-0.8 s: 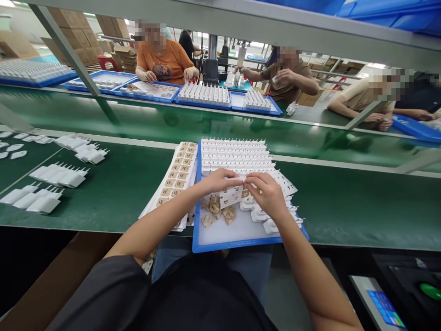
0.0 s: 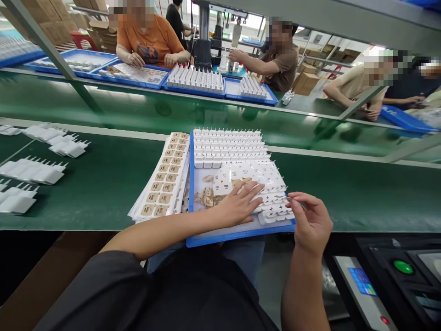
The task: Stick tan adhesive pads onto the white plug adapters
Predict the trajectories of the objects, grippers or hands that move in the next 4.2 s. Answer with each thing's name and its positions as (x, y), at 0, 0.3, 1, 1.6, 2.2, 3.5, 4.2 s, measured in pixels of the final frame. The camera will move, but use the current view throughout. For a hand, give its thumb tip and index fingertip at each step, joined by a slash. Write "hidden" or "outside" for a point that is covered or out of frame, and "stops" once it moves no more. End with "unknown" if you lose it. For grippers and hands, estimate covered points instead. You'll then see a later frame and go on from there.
white plug adapter: hidden hidden (215, 214) (214, 214) (213, 215) (209, 211) (207, 213)
tan adhesive pad: hidden (277, 208) (219, 229) (219, 217) (217, 218) (210, 215) (208, 218)
left hand: (254, 217)/(260, 200) (251, 217)/(258, 214) (216, 227)/(214, 206) (216, 226)/(214, 207) (215, 227)/(214, 207) (209, 224)/(203, 210) (209, 219)/(206, 214)
right hand: (291, 201)/(295, 199) (288, 212)/(290, 211) (228, 222)/(229, 222) (227, 210)/(229, 211) (226, 211)/(227, 212) (215, 211)/(213, 201) (210, 210)/(210, 207)

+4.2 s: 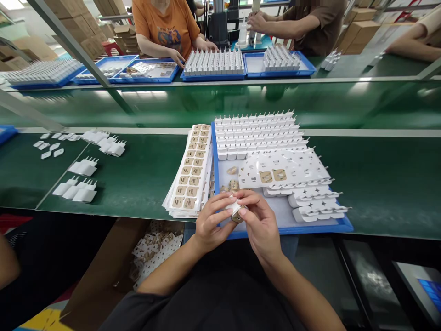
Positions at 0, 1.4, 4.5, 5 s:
white plug adapter: (236, 211) (114, 177) (89, 196) (89, 196)
blue tray full of adapters: (214, 65) (214, 65) hidden (425, 145)
left hand: (238, 217)/(235, 213) (116, 182)/(109, 174) (170, 160)/(171, 160) (168, 162)/(166, 162)

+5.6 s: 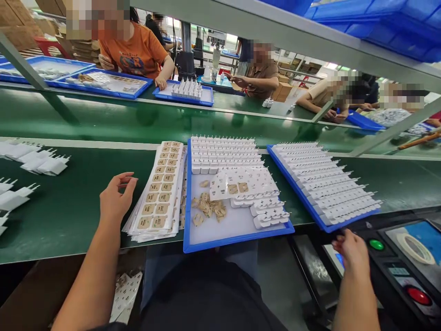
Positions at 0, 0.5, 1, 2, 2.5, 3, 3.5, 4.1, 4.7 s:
white plug adapter: hidden hidden hidden hidden (237, 214) (223, 213) (225, 218) stops
tan adhesive pad: (233, 188) (232, 190) (242, 196) (263, 209) (226, 241) (220, 239) (224, 223) (222, 222) (218, 222)
left hand: (134, 180)/(132, 174) (226, 183)/(218, 173) (238, 188)/(231, 188) (238, 204)/(240, 200) (222, 216)/(219, 202) (219, 226)/(218, 204) (225, 231)/(226, 209) (225, 232)/(226, 211) (222, 231)/(222, 211)
right hand: (351, 225)/(347, 230) (244, 193)/(238, 191) (240, 187)/(233, 184) (273, 210)/(272, 210) (238, 232)/(240, 232) (229, 227)/(229, 228) (231, 215)/(232, 215) (230, 215)/(231, 215) (227, 213)/(227, 208)

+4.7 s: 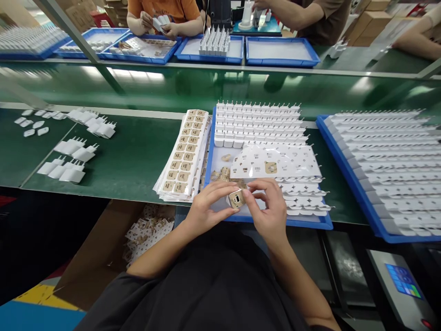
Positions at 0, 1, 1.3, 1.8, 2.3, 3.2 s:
white plug adapter: (235, 197) (232, 194) (228, 199) (146, 171) (89, 149) (21, 169)
left hand: (238, 210)/(239, 189) (237, 208)/(237, 193) (234, 210)/(233, 192) (176, 175)/(169, 162) (104, 154)/(95, 150) (261, 169)/(256, 145)
right hand: (245, 193)/(246, 188) (240, 196)/(237, 192) (240, 193)/(237, 192) (240, 183)/(239, 177) (236, 186)/(234, 183) (282, 178)/(282, 163)

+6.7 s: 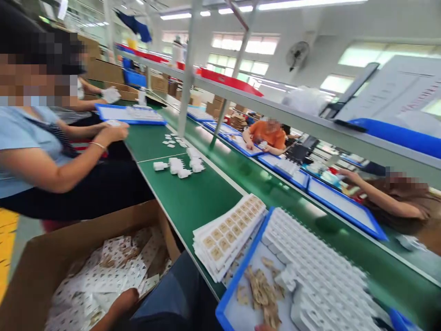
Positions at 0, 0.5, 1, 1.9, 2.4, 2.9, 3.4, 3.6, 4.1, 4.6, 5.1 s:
white plug adapter: (288, 279) (288, 279) (287, 281) (271, 270) (259, 308) (259, 315) (260, 316) (261, 316) (261, 316) (265, 311) (269, 321)
tan adhesive pad: hidden hidden outside outside outside (266, 328) (263, 323) (262, 321) (259, 319) (258, 314) (261, 329)

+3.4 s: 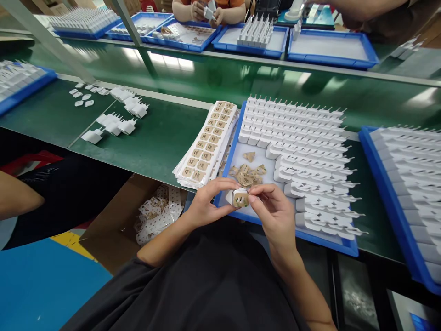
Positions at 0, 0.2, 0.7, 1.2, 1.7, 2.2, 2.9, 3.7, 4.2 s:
white plug adapter: (237, 197) (237, 197) (236, 197) (237, 193) (239, 199) (241, 199) (172, 144) (126, 125) (126, 125)
left hand: (240, 206)/(241, 189) (240, 206)/(241, 190) (238, 204)/(240, 189) (238, 201)/(232, 189) (240, 203)/(240, 200) (241, 206)/(238, 195) (177, 151)/(171, 136) (182, 138)/(179, 138) (199, 147)/(194, 151)
right hand: (250, 195)/(251, 194) (249, 195)/(251, 195) (245, 195)/(247, 194) (240, 199)/(241, 187) (245, 195)/(246, 194) (246, 193)/(244, 193) (254, 184)/(250, 177) (255, 184)/(250, 181) (255, 185)/(250, 182)

